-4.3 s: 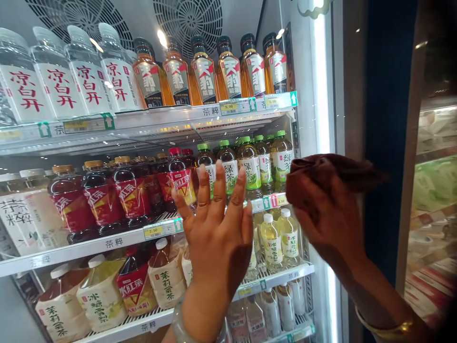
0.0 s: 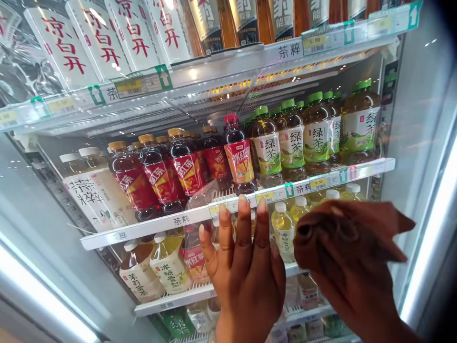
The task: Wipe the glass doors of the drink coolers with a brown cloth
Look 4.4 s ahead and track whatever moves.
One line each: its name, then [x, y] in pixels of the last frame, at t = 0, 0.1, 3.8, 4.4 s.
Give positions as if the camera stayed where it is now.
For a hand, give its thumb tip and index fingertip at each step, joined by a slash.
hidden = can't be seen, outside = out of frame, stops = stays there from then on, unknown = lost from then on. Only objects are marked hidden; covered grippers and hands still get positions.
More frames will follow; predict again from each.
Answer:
brown cloth: [348, 236] [351, 215] [321, 257] [311, 238]
left hand: [265, 244]/[262, 210] [264, 243]/[263, 210] [247, 280]/[243, 249] [244, 283]/[239, 251]
right hand: [310, 258]/[314, 232] [306, 251]/[316, 223] [291, 276]/[292, 250] [275, 273]/[266, 251]

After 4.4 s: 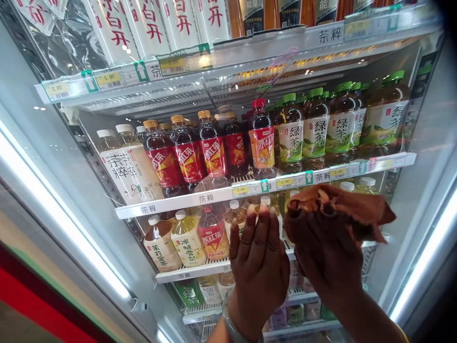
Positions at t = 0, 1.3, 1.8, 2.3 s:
brown cloth: [337, 213] [304, 251] [285, 250] [265, 250]
left hand: [273, 247]/[275, 217] [234, 253]/[231, 223] [210, 265]/[207, 234] [190, 265]/[181, 238]
right hand: [298, 243]/[292, 224] [277, 264]/[264, 249] unknown

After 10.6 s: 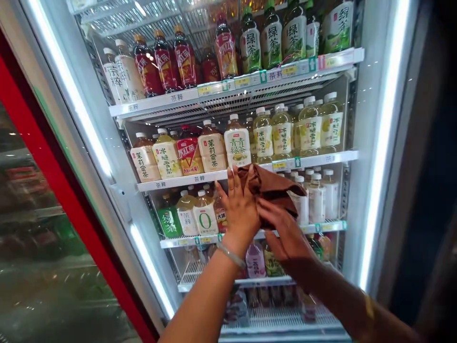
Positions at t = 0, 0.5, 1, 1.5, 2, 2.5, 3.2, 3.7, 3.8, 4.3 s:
brown cloth: [270, 192] [276, 183] [276, 187] [272, 196] [279, 190] [289, 192] [278, 212] [284, 210] [298, 205] [320, 210]
left hand: [253, 195]/[251, 169] [251, 202]/[240, 178] [246, 198]/[239, 178] [245, 199]/[240, 179] [245, 202]/[241, 183] [245, 202]/[241, 183] [245, 203]/[241, 184] [247, 204]/[240, 187] [249, 207]/[242, 189] [259, 214]/[254, 197]
right hand: [262, 239]/[256, 215] [254, 205]/[251, 185] [260, 203]/[254, 186] [259, 212]/[253, 197] [263, 211]/[256, 194] [265, 213]/[264, 194] [263, 225]/[258, 211] [269, 226]/[263, 213] [276, 224]/[275, 209] [289, 227]/[293, 211]

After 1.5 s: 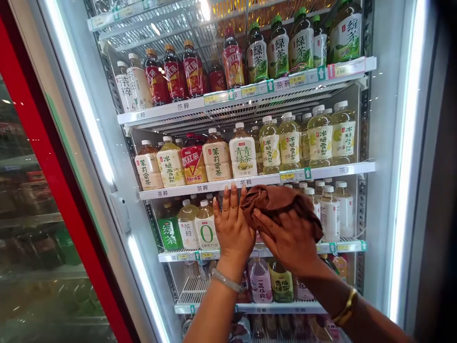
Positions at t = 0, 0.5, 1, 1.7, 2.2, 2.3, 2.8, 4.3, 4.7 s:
brown cloth: [281, 210] [288, 203] [301, 207] [288, 228] [295, 226] [310, 221] [336, 228] [344, 243] [366, 254]
left hand: [250, 212]/[245, 190] [250, 216]/[246, 194] [251, 216]/[246, 195] [250, 217]/[246, 195] [253, 218]/[246, 199] [255, 221]/[247, 202] [266, 230]/[261, 210] [295, 246]/[293, 229] [293, 247]/[293, 228]
right hand: [266, 228]/[259, 210] [270, 227]/[262, 208] [272, 228]/[272, 207] [271, 242]/[265, 226] [277, 244]/[271, 229] [285, 242]/[283, 224] [300, 246]/[304, 227] [314, 256]/[313, 234] [327, 261]/[337, 242]

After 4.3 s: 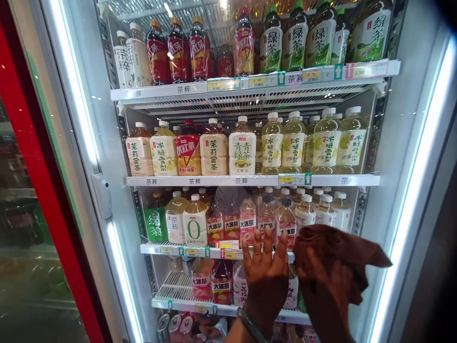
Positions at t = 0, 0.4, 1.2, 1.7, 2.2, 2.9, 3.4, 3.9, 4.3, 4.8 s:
brown cloth: [337, 257] [359, 272] [315, 258] [267, 269] [229, 268] [206, 244] [172, 245] [169, 241] [167, 233] [167, 239]
left hand: [284, 254]/[284, 236] [282, 255]/[285, 235] [240, 252]/[245, 235] [211, 256]/[207, 236] [193, 270]/[192, 244] [205, 247]/[191, 225] [179, 248]/[175, 230] [183, 248]/[174, 229] [177, 242]/[169, 224] [181, 249]/[174, 231]
right hand: [303, 267]/[305, 244] [316, 274]/[330, 256] [283, 267]/[286, 249] [243, 278]/[239, 260] [212, 285]/[207, 259] [233, 257]/[224, 243] [214, 257]/[205, 241] stops

